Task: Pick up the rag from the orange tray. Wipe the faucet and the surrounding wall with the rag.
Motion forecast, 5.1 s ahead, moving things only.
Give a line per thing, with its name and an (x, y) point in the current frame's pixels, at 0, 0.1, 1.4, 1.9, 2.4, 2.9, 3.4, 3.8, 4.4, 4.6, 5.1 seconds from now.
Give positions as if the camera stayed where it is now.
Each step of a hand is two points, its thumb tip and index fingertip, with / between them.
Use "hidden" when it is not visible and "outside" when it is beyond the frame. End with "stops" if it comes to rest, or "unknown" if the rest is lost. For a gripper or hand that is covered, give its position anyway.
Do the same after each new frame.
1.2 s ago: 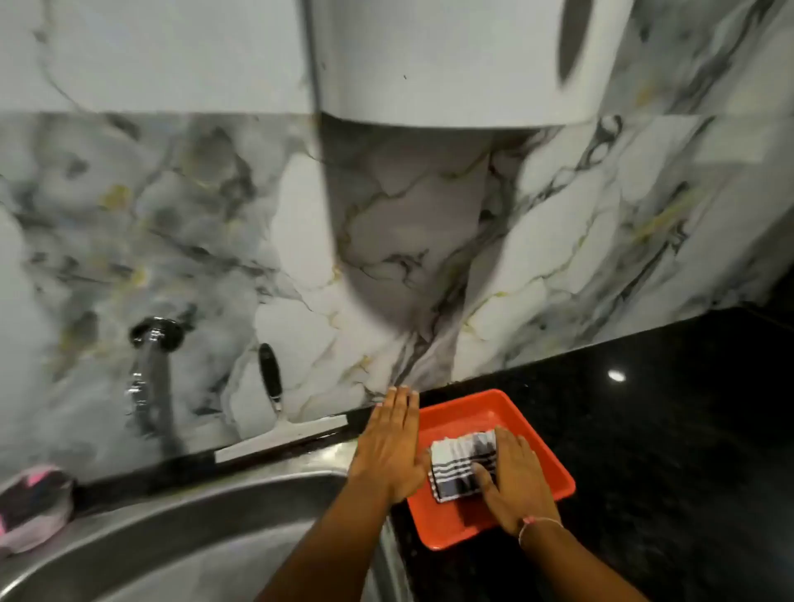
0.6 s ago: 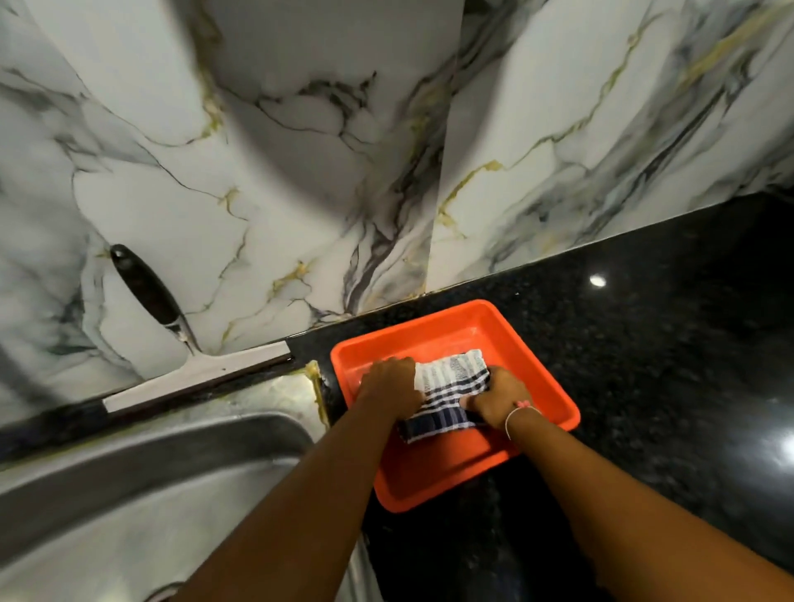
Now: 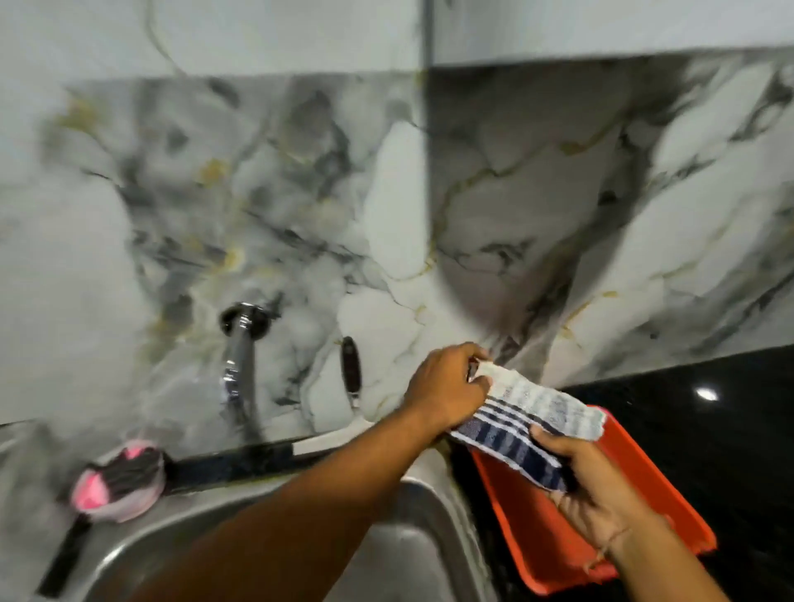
blue and white striped rag: (527, 425) (453, 395) (255, 340) (222, 315) (161, 349) (261, 338) (222, 323) (193, 343) (227, 342) (235, 359) (225, 355)
left hand: (483, 378)/(488, 354) (393, 326)/(410, 295) (162, 228)/(178, 170) (165, 228)/(178, 170) (159, 225)/(176, 167) stops
right hand: (521, 434)/(505, 416) (451, 407)/(445, 390) (237, 353)/(225, 349) (236, 326)/(236, 322) (184, 325)/(192, 316) (244, 355)/(230, 352) (243, 289)/(206, 305) (200, 399)/(183, 335) (213, 353)/(207, 347) (254, 330)/(219, 337) (246, 332)/(216, 344)

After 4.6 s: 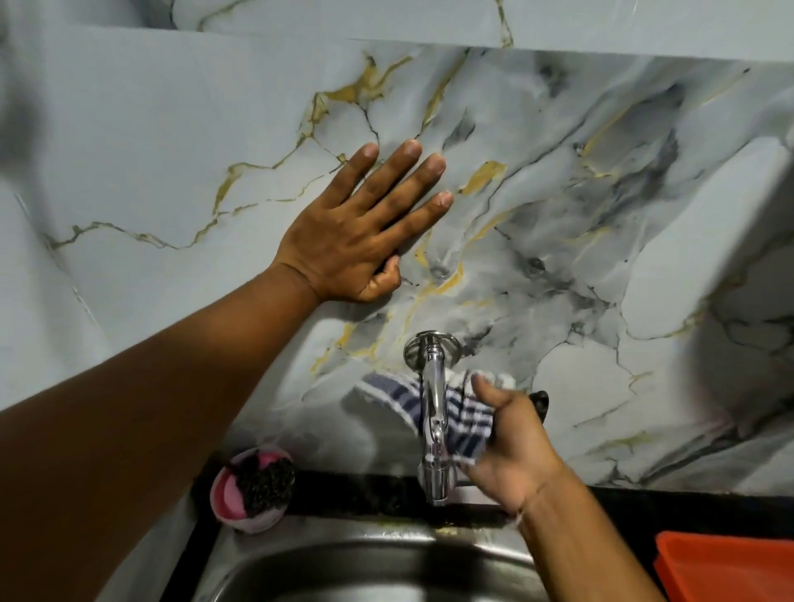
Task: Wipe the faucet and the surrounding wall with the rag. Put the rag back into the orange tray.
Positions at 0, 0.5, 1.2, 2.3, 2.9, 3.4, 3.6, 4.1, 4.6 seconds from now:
blue and white striped rag: (452, 413) (437, 404) (398, 491) (388, 379) (407, 401) (405, 429) (438, 519) (605, 600) outside
left hand: (404, 241)/(443, 175) (404, 240)/(440, 172) (405, 238)/(440, 172) (404, 245)/(440, 178) (403, 243)/(441, 175) (405, 241)/(438, 174) (405, 243)/(440, 174) (545, 391)/(524, 313) outside
right hand: (468, 379)/(427, 379) (461, 379)/(420, 385) (423, 436)/(381, 438) (405, 424)/(400, 361) (454, 378)/(411, 383) (451, 415)/(418, 417) (451, 500)/(441, 498) outside/(612, 556) outside

